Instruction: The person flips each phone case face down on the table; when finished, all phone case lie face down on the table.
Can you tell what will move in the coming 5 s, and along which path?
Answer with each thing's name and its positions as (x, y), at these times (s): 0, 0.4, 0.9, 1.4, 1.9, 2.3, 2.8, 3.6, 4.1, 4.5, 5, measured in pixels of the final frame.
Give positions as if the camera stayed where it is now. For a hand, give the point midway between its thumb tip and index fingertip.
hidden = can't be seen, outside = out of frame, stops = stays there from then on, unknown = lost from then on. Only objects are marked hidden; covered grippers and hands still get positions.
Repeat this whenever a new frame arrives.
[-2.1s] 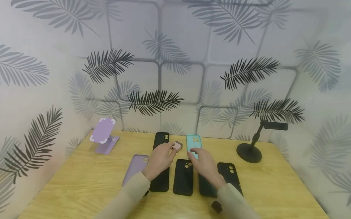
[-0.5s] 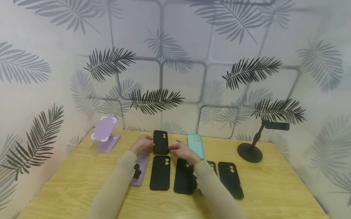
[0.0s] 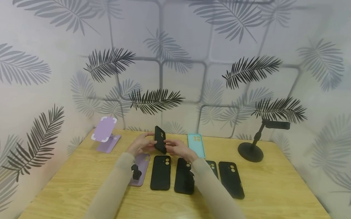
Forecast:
left hand: (158, 135) (161, 133) (164, 136) (164, 140) (160, 140) (158, 141) (157, 141) (160, 137) (173, 139) (183, 142) (188, 145)
right hand: (167, 141) (166, 138) (166, 135) (168, 137) (169, 138) (168, 141) (169, 143) (171, 143) (183, 145) (195, 145) (200, 147)

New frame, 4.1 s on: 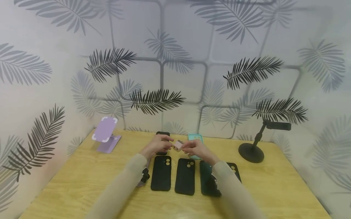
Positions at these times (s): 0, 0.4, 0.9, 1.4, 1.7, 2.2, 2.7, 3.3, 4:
left hand: (174, 139) (184, 143) (189, 145) (190, 145) (190, 143) (193, 139) (198, 141) (194, 145) (192, 145)
right hand: (183, 145) (196, 145) (201, 147) (201, 148) (201, 148) (198, 145) (198, 141) (203, 142) (205, 148)

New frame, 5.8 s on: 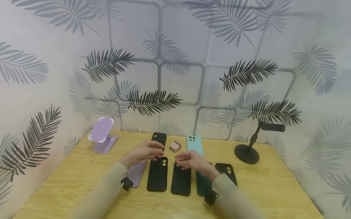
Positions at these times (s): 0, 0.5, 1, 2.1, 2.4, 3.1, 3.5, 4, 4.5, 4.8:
left hand: (165, 145) (148, 150) (135, 156) (133, 155) (135, 151) (142, 151) (141, 155) (138, 160) (134, 160) (134, 160)
right hand: (177, 156) (159, 165) (149, 171) (145, 170) (141, 169) (139, 161) (143, 159) (145, 162) (144, 167) (144, 168)

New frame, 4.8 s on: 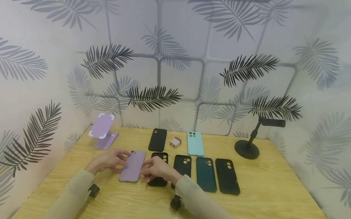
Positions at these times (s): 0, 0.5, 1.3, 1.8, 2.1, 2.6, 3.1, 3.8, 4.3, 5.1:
left hand: (134, 156) (135, 154) (151, 153) (154, 155) (154, 150) (158, 148) (161, 148) (158, 154) (157, 154) (155, 151)
right hand: (144, 163) (147, 162) (165, 157) (169, 160) (167, 160) (161, 159) (159, 158) (168, 157) (169, 161) (171, 161)

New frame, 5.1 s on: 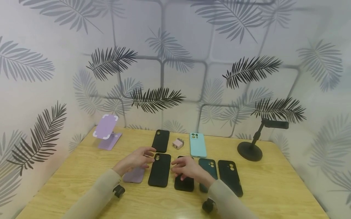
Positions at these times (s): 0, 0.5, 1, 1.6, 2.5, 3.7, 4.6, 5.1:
black phone case: (184, 175) (184, 175) (184, 173) (183, 171) (179, 169) (181, 170) (183, 172) (183, 173)
left hand: (158, 151) (169, 154) (178, 159) (178, 155) (180, 151) (182, 156) (179, 158) (179, 156)
right hand: (173, 162) (186, 160) (193, 162) (192, 163) (182, 162) (186, 159) (191, 164) (193, 164)

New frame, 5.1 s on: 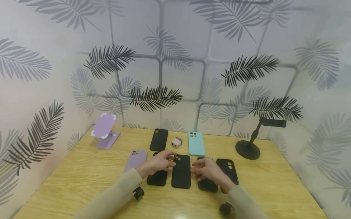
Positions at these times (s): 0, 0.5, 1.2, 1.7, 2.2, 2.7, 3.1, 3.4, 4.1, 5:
dark teal phone case: (207, 175) (207, 175) (207, 175) (207, 173) (201, 170) (201, 169) (202, 169) (204, 170) (205, 172) (205, 175)
left hand: (177, 155) (186, 155) (198, 162) (198, 157) (197, 156) (199, 155) (201, 157) (201, 159) (199, 161) (201, 158)
right hand: (192, 163) (203, 162) (212, 164) (211, 165) (205, 163) (202, 160) (202, 160) (205, 158) (211, 165) (213, 164)

